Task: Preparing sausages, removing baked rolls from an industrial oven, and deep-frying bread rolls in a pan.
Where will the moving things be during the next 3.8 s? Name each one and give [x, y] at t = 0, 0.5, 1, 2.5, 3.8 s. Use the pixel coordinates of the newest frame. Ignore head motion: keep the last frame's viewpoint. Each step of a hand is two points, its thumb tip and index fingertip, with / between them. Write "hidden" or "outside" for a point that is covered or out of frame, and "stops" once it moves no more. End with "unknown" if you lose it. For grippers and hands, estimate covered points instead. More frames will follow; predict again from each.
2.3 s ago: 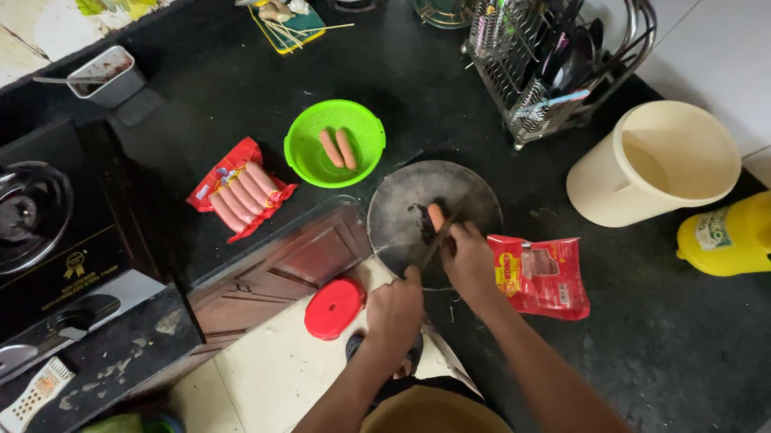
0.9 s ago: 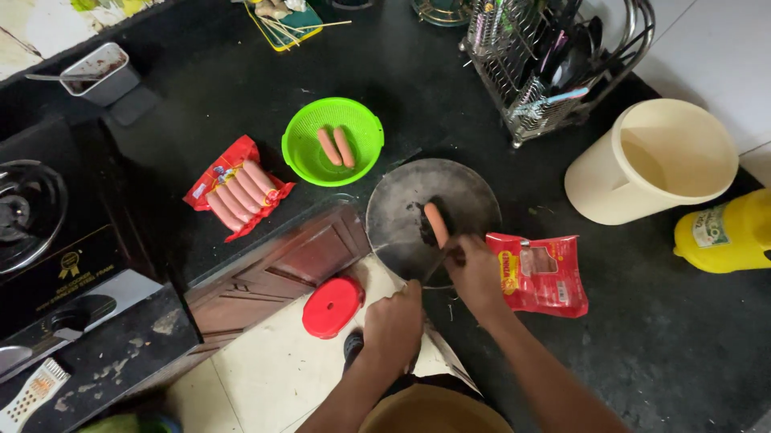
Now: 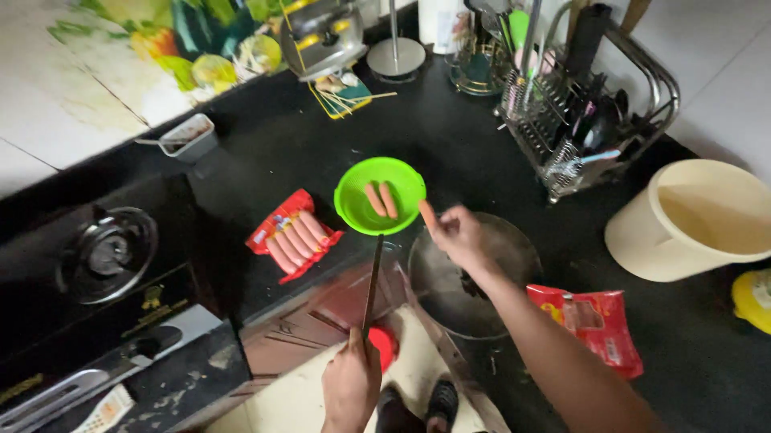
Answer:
pink sausage: [429, 216] [389, 189] [389, 189] hidden hidden
large kitchen knife: [372, 289] [439, 273] [467, 258] hidden hidden
left hand: [370, 351]/[361, 347] [420, 331]/[413, 293] [454, 315]/[453, 280] unknown
right hand: [429, 222]/[446, 225] [528, 231]/[526, 229] [557, 271]/[555, 265] unknown

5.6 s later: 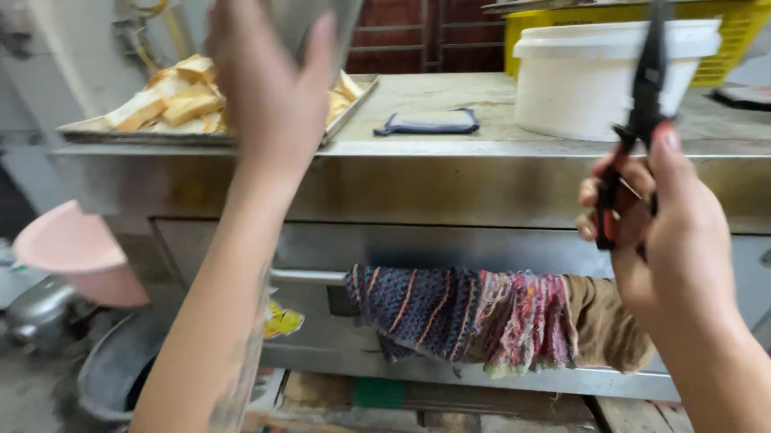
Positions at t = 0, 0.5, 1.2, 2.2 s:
black and red pliers: [641, 126] [574, 238] outside [440, 380]
white pot holder with black trim: hidden [272, 366] [299, 342] outside
steel oven door: [446, 295] [446, 295] [457, 324] [407, 402]
right hand: [662, 134]/[616, 136] [580, 247]/[551, 275] outside [449, 336]/[469, 380]

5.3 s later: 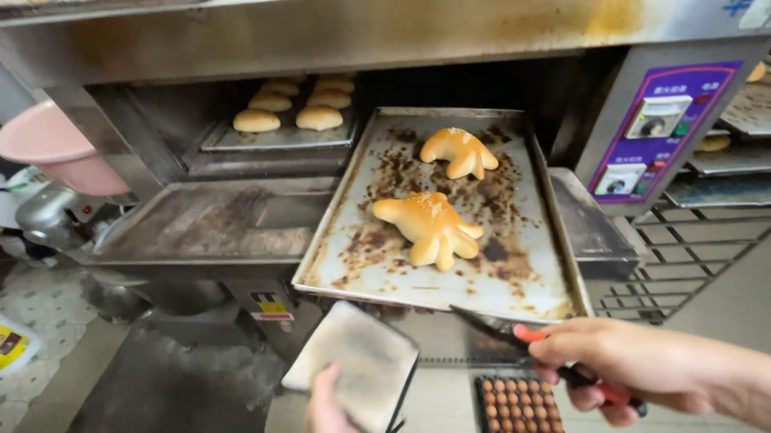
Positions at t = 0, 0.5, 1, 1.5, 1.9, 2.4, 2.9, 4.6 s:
black and red pliers: [530, 342] [596, 261] [595, 179] [581, 176] [564, 172] [577, 175] [575, 176] [715, 200]
white pot holder with black trim: hidden [401, 324] [363, 339] [276, 421] [293, 401] outside outside [568, 410]
baking tray with two animal-shaped breads: [443, 204] [436, 218] [439, 229] [417, 261] [417, 257] [413, 257] [404, 257] [527, 269]
right hand: [538, 349]/[559, 381] [618, 268]/[620, 316] [585, 171]/[612, 197] [569, 175]/[597, 192] [562, 181]/[579, 187] [578, 181]/[598, 187] [581, 180]/[601, 187] [721, 214]/[714, 225]

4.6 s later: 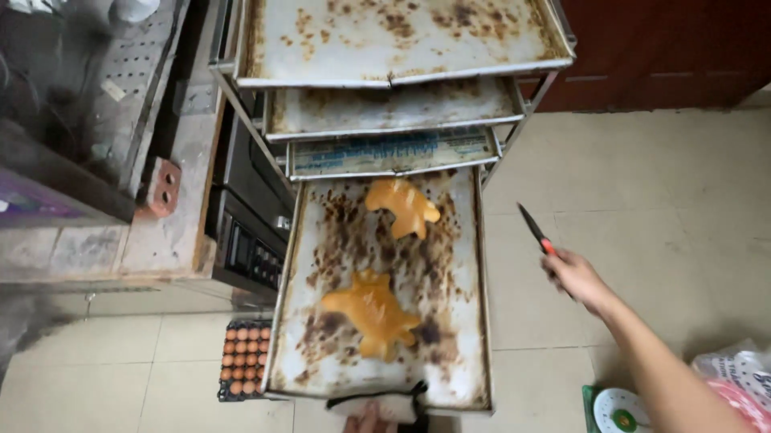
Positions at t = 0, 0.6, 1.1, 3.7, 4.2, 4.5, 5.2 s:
black and red pliers: [546, 245] [594, 374] outside [380, 163] [193, 75] [158, 49] outside
white pot holder with black trim: [376, 405] [453, 271] [465, 311] [47, 118] [79, 119] outside outside
steel oven door: [48, 168] [48, 168] [48, 168] [216, 150] [220, 147] [93, 120] [93, 120]
baking tray with two animal-shaped breads: [383, 277] [470, 252] [505, 262] stops
left hand: [380, 395]/[386, 387] [451, 272]/[453, 273] [465, 313]/[464, 311] [29, 120]/[46, 97] [73, 136]/[78, 129] outside outside

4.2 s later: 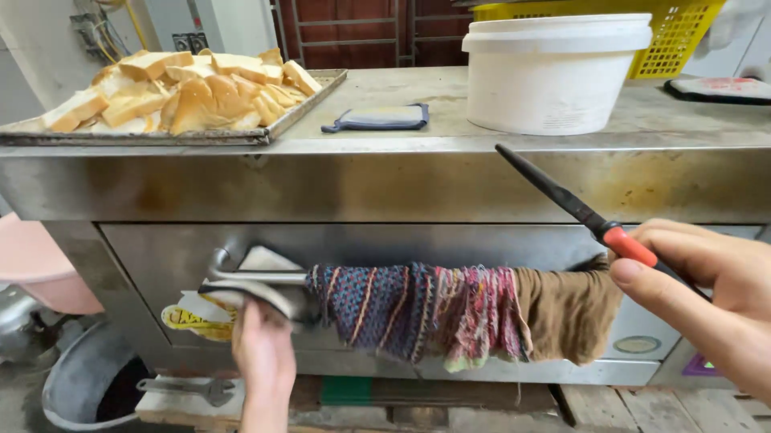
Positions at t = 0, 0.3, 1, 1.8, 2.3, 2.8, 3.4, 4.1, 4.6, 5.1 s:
black and red pliers: [612, 235] [559, 208] [397, 99] hidden hidden hidden hidden hidden hidden hidden
white pot holder with black trim: [259, 284] [133, 281] [323, 118] hidden hidden hidden hidden hidden hidden hidden
steel oven door: [416, 295] [379, 295] [379, 295] [379, 295] [379, 295] hidden hidden hidden hidden hidden
left hand: [250, 307]/[255, 297] [166, 317]/[137, 288] [285, 127]/[298, 87] outside/[524, 419] outside outside outside outside outside outside
right hand: [619, 273]/[618, 297] [565, 242]/[577, 264] [399, 111]/[437, 120] outside unknown

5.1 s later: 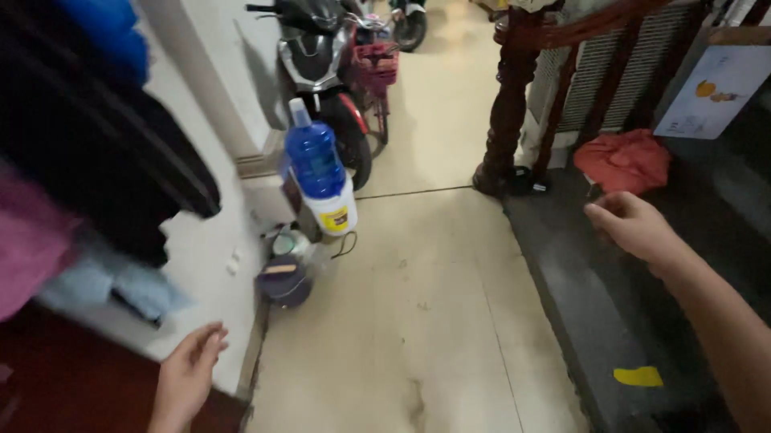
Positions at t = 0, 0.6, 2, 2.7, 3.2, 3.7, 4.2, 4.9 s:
left hand: [216, 340]/[220, 327] [305, 123]/[306, 122] outside outside outside outside outside outside
right hand: [591, 208]/[593, 215] [517, 80]/[522, 89] outside outside outside outside outside outside

